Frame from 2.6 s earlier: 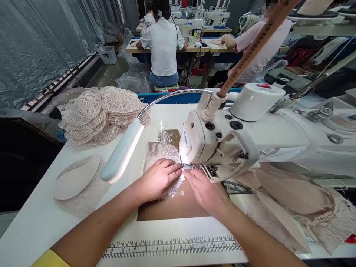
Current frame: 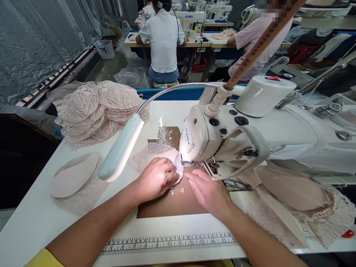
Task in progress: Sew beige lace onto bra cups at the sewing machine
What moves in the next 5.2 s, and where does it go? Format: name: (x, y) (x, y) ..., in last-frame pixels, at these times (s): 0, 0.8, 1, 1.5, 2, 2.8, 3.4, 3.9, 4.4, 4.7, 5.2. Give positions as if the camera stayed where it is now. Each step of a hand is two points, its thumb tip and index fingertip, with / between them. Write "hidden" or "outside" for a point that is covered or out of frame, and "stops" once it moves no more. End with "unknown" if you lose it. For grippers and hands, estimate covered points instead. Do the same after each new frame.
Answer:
beige lace bra cup: (160, 157) (162, 159) (161, 159) (160, 157) (158, 151) (147, 147) (145, 149) stops
beige lace bra cup: (77, 179) (77, 179) (77, 179) (77, 179) (77, 179) (77, 179) (94, 206) (172, 208) (173, 201) (174, 203) (174, 197)
left hand: (177, 178)/(178, 179) (178, 181)/(179, 177) (180, 179)/(179, 176) (181, 180)/(182, 170) (178, 171)/(178, 164) (161, 157)/(160, 144) (79, 203)/(82, 196) (165, 188)/(161, 182) (170, 173)/(177, 167) (176, 186)/(179, 182) (179, 188)/(183, 170)
right hand: (195, 180)/(185, 170) (193, 181)/(182, 176) (195, 180)/(182, 174) (193, 180)/(182, 174) (192, 176)/(180, 168) (191, 179)/(182, 174) (189, 183)/(182, 177) (186, 202)/(186, 206) (188, 191)/(191, 198) (188, 190)/(191, 195) (187, 185)/(184, 171)

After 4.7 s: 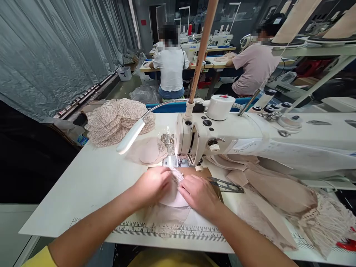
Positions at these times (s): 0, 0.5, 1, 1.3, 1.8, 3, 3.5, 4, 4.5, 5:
beige lace bra cup: (170, 196) (170, 192) (166, 186) (165, 184) (164, 183) (163, 183) (163, 183) (163, 183) (162, 179) (161, 177)
left hand: (170, 178)/(174, 176) (174, 183)/(179, 168) (169, 177)/(178, 167) (172, 179)/(178, 172) (174, 182)/(177, 176) (175, 171)/(172, 178) (175, 170)/(171, 177) (174, 175)/(176, 178) (173, 171)/(178, 168) (176, 176)/(182, 173)
right hand: (181, 185)/(184, 190) (182, 182)/(180, 170) (182, 179)/(181, 169) (189, 173)/(183, 169) (189, 175)/(182, 175) (183, 175)/(184, 176) (182, 174)/(179, 174) (188, 177)/(181, 177) (189, 177)/(180, 170) (190, 174)/(184, 168)

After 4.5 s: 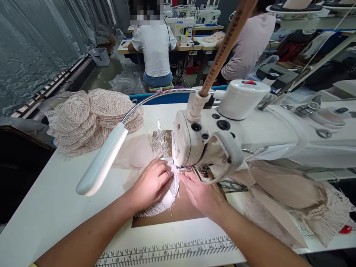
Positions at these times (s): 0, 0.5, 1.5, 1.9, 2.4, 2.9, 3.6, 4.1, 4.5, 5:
beige lace bra cup: (159, 188) (158, 186) (158, 180) (157, 174) (158, 171) (159, 167) (157, 166) (158, 167) (157, 166) (157, 164)
left hand: (171, 179)/(176, 174) (175, 185)/(182, 179) (171, 180)/(179, 173) (171, 177)/(179, 170) (168, 187)/(174, 173) (163, 181)/(156, 189) (163, 184)/(165, 184) (167, 187)/(176, 178) (167, 189)/(175, 177) (163, 186)/(174, 183)
right hand: (190, 182)/(179, 174) (191, 178)/(182, 172) (189, 180)/(178, 173) (189, 181)/(177, 173) (189, 181)/(178, 173) (190, 184)/(178, 177) (188, 184)/(176, 180) (194, 185)/(180, 181) (193, 182)/(180, 174) (194, 192)/(175, 185)

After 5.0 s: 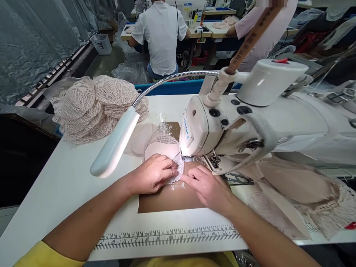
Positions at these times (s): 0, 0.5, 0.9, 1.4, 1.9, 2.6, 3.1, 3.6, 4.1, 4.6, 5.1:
beige lace bra cup: (162, 154) (162, 154) (163, 154) (163, 154) (163, 152) (160, 147) (160, 146) (161, 170) (161, 169) (161, 168) (158, 161)
left hand: (169, 176)/(179, 174) (172, 178)/(181, 178) (172, 179)/(182, 178) (172, 179)/(183, 179) (177, 173)/(184, 165) (173, 168)/(183, 162) (174, 167)/(177, 158) (180, 182)/(181, 172) (181, 184)/(186, 169) (181, 181)/(185, 170) (181, 177)/(184, 164)
right hand: (200, 183)/(180, 176) (199, 184)/(183, 181) (198, 185)/(183, 181) (196, 184)/(183, 180) (198, 182)/(186, 180) (199, 172)/(186, 166) (197, 173)/(185, 164) (198, 173)/(187, 164) (199, 176)/(185, 169) stops

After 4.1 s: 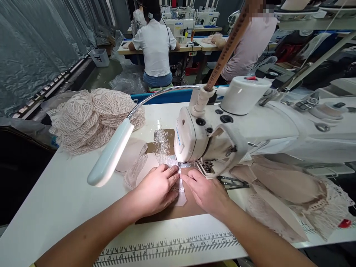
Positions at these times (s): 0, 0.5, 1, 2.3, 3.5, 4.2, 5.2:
beige lace bra cup: (157, 177) (157, 175) (155, 169) (148, 157) (162, 211) (164, 216) (164, 218)
black thread snips: (234, 182) (234, 182) (234, 182) (234, 182) (217, 179) (187, 184) (181, 186)
left hand: (178, 190)/(183, 175) (178, 187)/(182, 176) (178, 184)/(180, 170) (163, 165)/(168, 160) (167, 186)/(167, 186) (168, 195)/(169, 190) (173, 194)/(176, 192)
right hand: (196, 182)/(181, 175) (193, 182)/(182, 177) (194, 183)/(183, 177) (202, 184)/(193, 176) (223, 185)/(213, 176) (175, 185)/(173, 184) (177, 189)/(173, 188)

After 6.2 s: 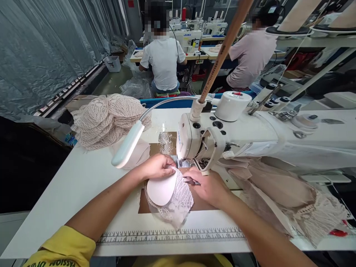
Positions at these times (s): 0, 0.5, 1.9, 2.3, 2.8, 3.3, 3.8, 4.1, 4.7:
beige lace bra cup: (168, 191) (167, 189) (164, 170) (163, 168) (163, 167) (163, 167) (167, 193) (168, 215) (164, 215)
black thread snips: (191, 181) (186, 186) (186, 188) (186, 186) (186, 189) (186, 184) (193, 178) (186, 187) (187, 192)
left hand: (173, 171)/(175, 170) (171, 190)/(178, 178) (171, 179)/(180, 172) (173, 177)/(181, 172) (173, 178)/(181, 173) (175, 176)/(181, 169) (173, 215)/(179, 192) (153, 198)/(156, 189) (167, 191)/(162, 189)
right hand: (191, 181)/(186, 182) (192, 186)/(181, 176) (195, 184)/(181, 175) (194, 182)/(181, 175) (195, 185)/(181, 177) (193, 180)/(182, 172) (188, 177)/(181, 168) (181, 189)/(173, 176) (181, 196)/(173, 181)

